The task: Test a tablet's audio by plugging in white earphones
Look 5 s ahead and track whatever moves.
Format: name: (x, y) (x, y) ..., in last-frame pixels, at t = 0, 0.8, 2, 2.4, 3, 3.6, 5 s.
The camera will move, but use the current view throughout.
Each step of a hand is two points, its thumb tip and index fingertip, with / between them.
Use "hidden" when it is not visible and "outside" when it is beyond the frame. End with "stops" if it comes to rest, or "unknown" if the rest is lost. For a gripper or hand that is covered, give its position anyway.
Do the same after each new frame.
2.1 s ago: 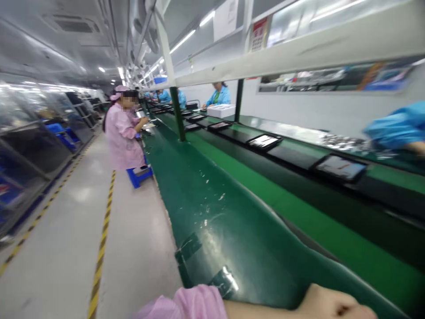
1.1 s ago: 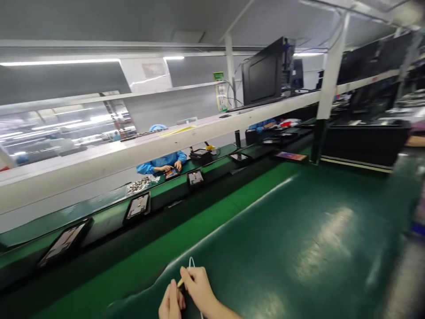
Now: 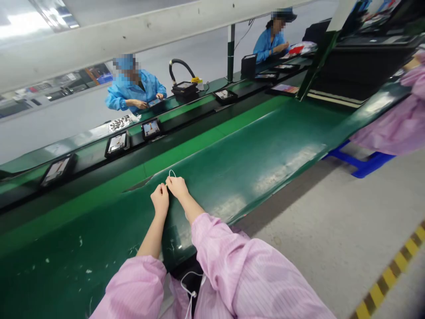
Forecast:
white earphones: (171, 174) (186, 207) (156, 180) stops
left hand: (166, 182)/(166, 189) (157, 183)/(164, 193) (150, 176)/(151, 181) stops
right hand: (166, 180)/(168, 185) (159, 179)/(170, 190) (148, 174)/(156, 178) stops

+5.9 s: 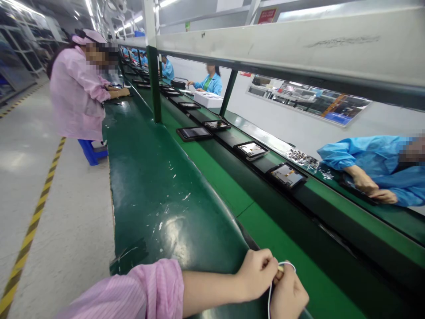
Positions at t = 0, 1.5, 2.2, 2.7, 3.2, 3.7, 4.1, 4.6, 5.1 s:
white earphones: (272, 284) (263, 305) (263, 309) hidden hidden hidden hidden hidden hidden
black tablet: (197, 132) (197, 132) (197, 132) (197, 132) (197, 132) outside outside outside outside
black tray: (194, 135) (194, 135) (194, 135) (194, 135) (194, 135) outside outside outside outside
right hand: (280, 260)/(275, 273) (275, 256)/(264, 266) (277, 248)/(271, 255) unknown

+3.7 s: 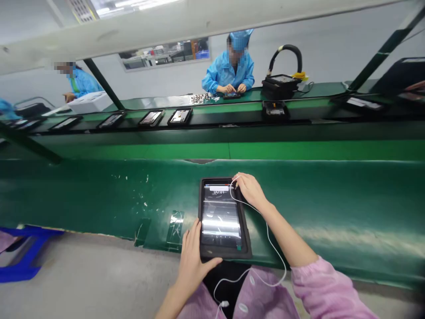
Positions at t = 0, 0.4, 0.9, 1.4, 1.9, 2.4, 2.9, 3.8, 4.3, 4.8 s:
white earphones: (268, 230) (266, 227) (266, 236) (256, 239) (228, 231) (222, 241) (225, 247) (246, 227) (258, 233) (266, 259)
black tablet: (221, 215) (223, 218) (226, 216) (228, 217) (234, 226) (237, 227) (243, 229) (224, 209) (216, 196) (212, 202)
black tray: (224, 221) (223, 222) (234, 211) stops
left hand: (215, 253)/(200, 222) (216, 257)/(198, 221) (219, 258)/(196, 220) (189, 200)/(203, 199) (188, 220)/(202, 219) (189, 226)/(204, 223) (188, 234)/(205, 224) (187, 191)/(195, 195) (195, 172)/(200, 180) (206, 206)/(189, 192)
right hand: (236, 176)/(234, 185) (236, 173)/(232, 186) (248, 167)/(240, 178) (259, 172)/(244, 184) (219, 187)/(223, 202) (210, 197)/(214, 209) (213, 210)/(226, 213) (222, 173)/(220, 171) (252, 213)/(250, 208) (250, 315)/outside

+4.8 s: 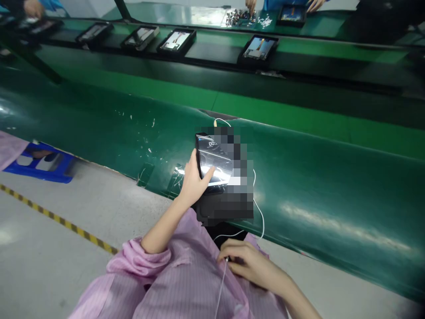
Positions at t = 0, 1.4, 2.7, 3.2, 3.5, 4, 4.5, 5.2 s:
white earphones: (260, 229) hidden hidden hidden (273, 208) (269, 184) (280, 171) (282, 179)
black tablet: (218, 164) (249, 129) (250, 128) (248, 129) (246, 128) (245, 133) (253, 143) (260, 152)
left hand: (214, 168)/(198, 148) (231, 131)/(227, 119) (250, 166)/(230, 123) (247, 164)/(230, 122) (249, 150)/(228, 119) (238, 134)/(226, 116) (236, 133)/(235, 122) (246, 143)/(247, 127)

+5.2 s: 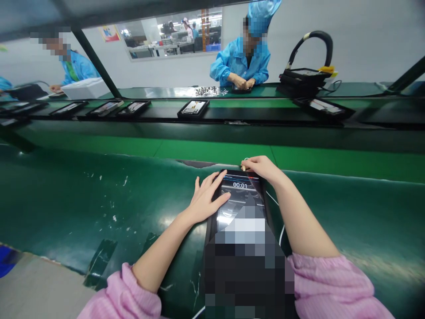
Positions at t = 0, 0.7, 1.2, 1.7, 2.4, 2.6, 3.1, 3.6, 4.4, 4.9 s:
white earphones: (282, 232) (278, 219) (305, 247) (300, 240) (307, 239) (307, 239) (281, 220) (298, 232) (294, 234) (297, 240)
black tablet: (240, 213) (249, 220) (371, 233) hidden hidden hidden hidden hidden hidden hidden
black tray: (242, 261) (242, 261) (254, 232) (268, 197) (382, 165) outside hidden hidden hidden hidden
left hand: (228, 192)/(226, 173) (227, 192)/(231, 185) unknown
right hand: (241, 164)/(243, 171) (259, 143)/(259, 153) (360, 179)/(345, 188) (347, 178)/(338, 186) (346, 179)/(338, 187) (345, 177)/(335, 186) (354, 175)/(337, 181) (296, 172)/(287, 178) (292, 168)/(286, 174) (292, 171)/(285, 178)

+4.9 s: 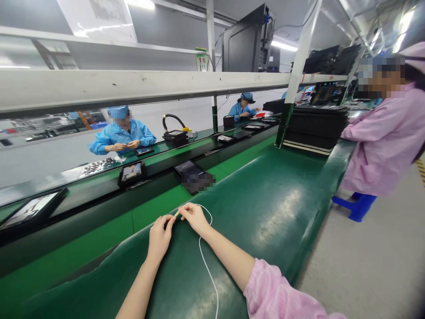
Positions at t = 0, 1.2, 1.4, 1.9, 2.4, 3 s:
left hand: (174, 218)/(175, 222) (177, 217)/(177, 226) (177, 217)/(177, 228) (177, 218)/(176, 228) (177, 217)/(176, 229) (175, 216)/(172, 233)
right hand: (177, 208)/(180, 213) (171, 212)/(179, 229) stops

